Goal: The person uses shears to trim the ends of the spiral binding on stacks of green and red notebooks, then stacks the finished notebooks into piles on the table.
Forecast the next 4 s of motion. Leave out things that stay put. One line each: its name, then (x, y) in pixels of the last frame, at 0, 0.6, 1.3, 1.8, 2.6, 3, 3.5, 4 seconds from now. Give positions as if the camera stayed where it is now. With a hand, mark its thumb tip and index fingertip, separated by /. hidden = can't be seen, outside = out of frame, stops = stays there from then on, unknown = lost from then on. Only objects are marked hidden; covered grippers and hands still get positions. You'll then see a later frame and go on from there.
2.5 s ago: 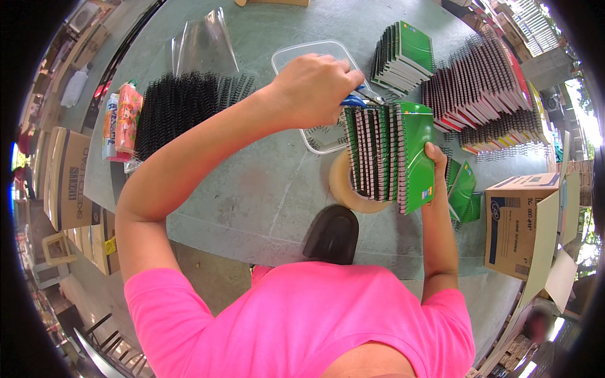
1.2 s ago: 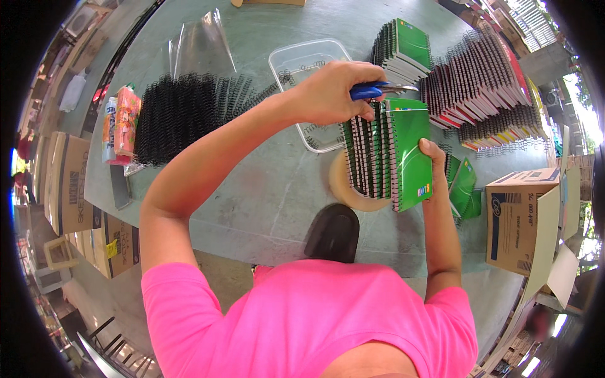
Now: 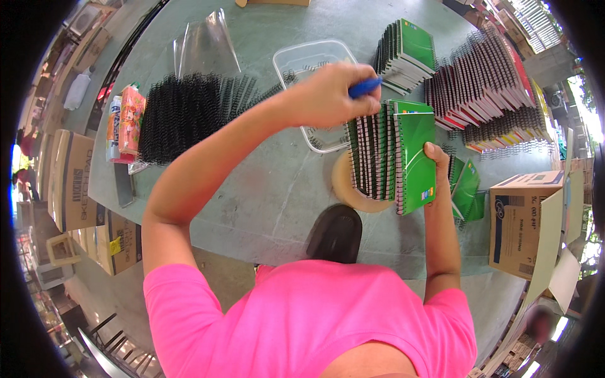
blue-handled cutting shears: (369, 86) (361, 79) (362, 134) (358, 121) (375, 150) (383, 137) (391, 142) (387, 163)
bundle of green spiral notebooks: (391, 154) (398, 156) (419, 169) (412, 167) stops
left hand: (374, 107)/(369, 96) (360, 104)/(360, 94) (368, 124)/(376, 151) (362, 135)/(346, 139) (391, 143)/(379, 168) (392, 145)/(371, 148) (396, 151)/(378, 157) (405, 157)/(386, 182)
right hand: (428, 144)/(396, 135) (438, 146)/(407, 133) (455, 172)/(432, 142) (453, 180)/(427, 145) (448, 184)/(423, 149) (448, 185)/(424, 149) (446, 183)/(419, 151) (446, 184)/(420, 154)

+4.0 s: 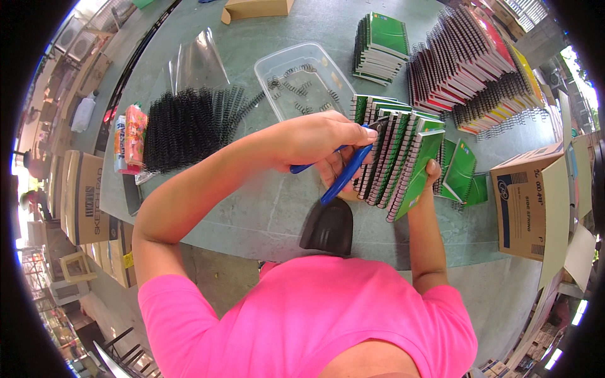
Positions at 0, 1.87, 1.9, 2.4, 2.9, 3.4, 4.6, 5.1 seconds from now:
blue-handled cutting shears: (357, 145) (366, 143) (366, 143) (369, 146) (369, 152) (370, 160) (262, 185) (262, 185)
bundle of green spiral notebooks: (395, 156) (392, 159) (392, 160) (387, 157) (384, 160) (386, 165) (407, 168) (404, 139)
left hand: (371, 135)/(362, 165) (376, 128)/(372, 159) (375, 128)/(371, 160) (376, 137)/(363, 163) (380, 148)/(365, 170) (372, 145)/(371, 181) (373, 171)/(424, 135) (379, 186)/(381, 95)
right hand: (432, 164)/(401, 137) (427, 162)/(390, 135) (426, 163)/(389, 135) (425, 155)/(387, 131) (422, 156)/(383, 136) (423, 162)/(382, 140) (408, 196)/(429, 140) (432, 176)/(437, 126)

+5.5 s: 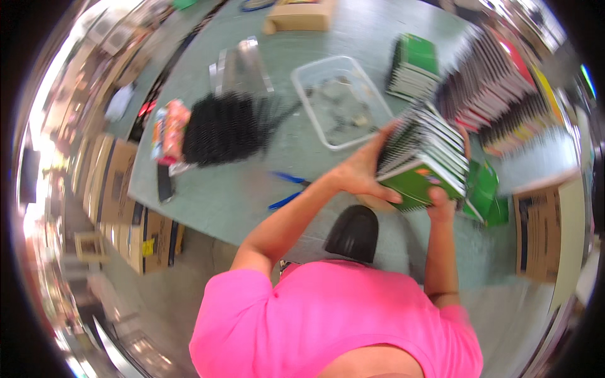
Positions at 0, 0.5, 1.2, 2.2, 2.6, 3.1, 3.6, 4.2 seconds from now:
bundle of green spiral notebooks: (423, 158) (396, 164) (402, 158) (412, 165) (408, 162) (409, 185) (407, 187) (407, 169)
green spiral notebook: hidden hidden hidden hidden (427, 122) (397, 143) (392, 101) (438, 140)
green spiral notebook: hidden hidden hidden hidden hidden hidden (411, 153) (425, 137)
left hand: (392, 203)/(391, 127) (370, 202)/(384, 137) (370, 195)/(376, 135) (364, 105)/(405, 115) (377, 107)/(399, 110) (379, 138)/(389, 136) (367, 87)/(371, 90) (358, 112)/(390, 128)
right hand: (429, 193)/(457, 135) (459, 171)/(443, 124) (453, 156)/(444, 124) (408, 213)/(453, 141) (398, 209)/(444, 147) (397, 231)/(436, 154) (395, 228)/(431, 162) (395, 210)/(439, 148)

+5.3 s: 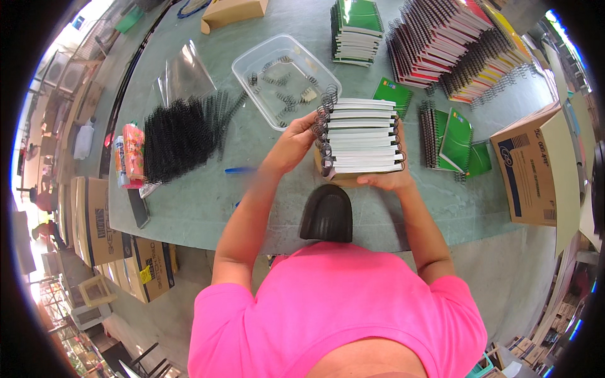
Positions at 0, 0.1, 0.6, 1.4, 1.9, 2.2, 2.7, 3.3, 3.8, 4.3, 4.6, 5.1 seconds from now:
blue-handled cutting shears: (241, 176) (241, 176) (241, 176) (241, 176) (256, 162) (264, 78) (266, 79) (246, 93) (244, 97) (257, 88) (259, 83) (257, 78)
bundle of green spiral notebooks: (360, 137) (359, 137) (354, 143) (366, 131) (385, 120) (386, 123) (371, 121) hidden hidden hidden (360, 120) (358, 116)
green spiral notebook: (363, 101) (361, 100) (335, 78) hidden hidden hidden hidden hidden hidden hidden hidden hidden
left hand: (320, 118)/(333, 114) (320, 118)/(331, 111) (315, 95)/(319, 84) (306, 154)/(310, 128) (249, 180)/(255, 161) (272, 98)/(271, 78) (280, 95)/(274, 77) (279, 91)/(297, 112) (282, 94)/(294, 119) (294, 95)/(293, 105) (283, 100)/(275, 77) (279, 94)/(269, 79)
right hand: (356, 184)/(384, 109) (356, 185)/(382, 110) (352, 183)/(378, 115) (370, 170)/(381, 113) (404, 100)/(360, 93) (411, 101)/(376, 96) (399, 92)/(368, 93) unknown

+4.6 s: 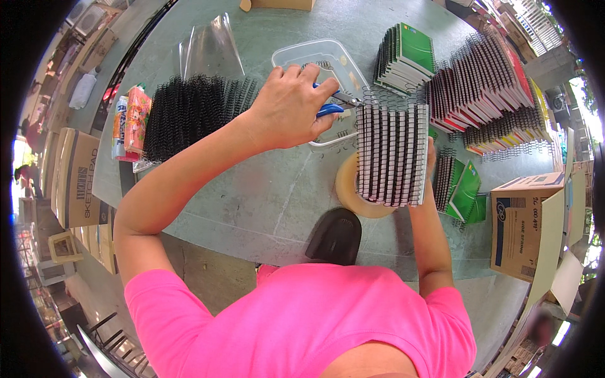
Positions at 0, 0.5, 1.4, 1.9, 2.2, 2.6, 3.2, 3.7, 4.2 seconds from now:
blue-handled cutting shears: (335, 100) (328, 91) (326, 98) (331, 91) (331, 89) (336, 93) (336, 93) (340, 88) (341, 87)
bundle of green spiral notebooks: (392, 154) (390, 149) (385, 145) stops
left hand: (329, 114)/(329, 88) (325, 105)/(318, 86) (308, 108)/(309, 94) (320, 101)/(322, 84) (316, 102)/(327, 78) (319, 105)/(328, 83) (322, 104)/(330, 84) (327, 96)/(333, 77) (335, 101)/(338, 77)
right hand: (432, 137)/(403, 125) (427, 131)/(400, 122) (423, 129)/(393, 123) (426, 125)/(396, 118) unknown

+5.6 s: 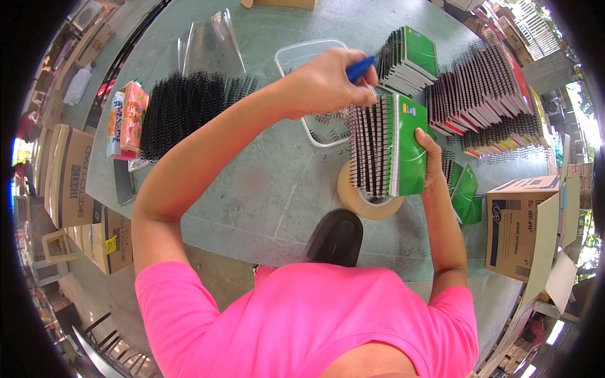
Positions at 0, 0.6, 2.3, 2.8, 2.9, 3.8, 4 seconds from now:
blue-handled cutting shears: (361, 67) (350, 64) (360, 145) (370, 152) (373, 155) (389, 144) (397, 164)
bundle of green spiral notebooks: (388, 146) (392, 156) (407, 175) (407, 175) (407, 178) (413, 177) (415, 179)
left hand: (368, 102)/(360, 88) (355, 87)/(344, 84) (378, 139)/(366, 159) (387, 147)/(371, 168) (391, 148)/(373, 168) (399, 154)/(380, 143) (412, 160)/(395, 177)
right hand: (417, 131)/(391, 128) (431, 144)/(401, 134) (446, 166)/(419, 148) (442, 168)/(415, 152) (443, 170)/(416, 153) (449, 175)/(423, 154) (451, 176)/(424, 157)

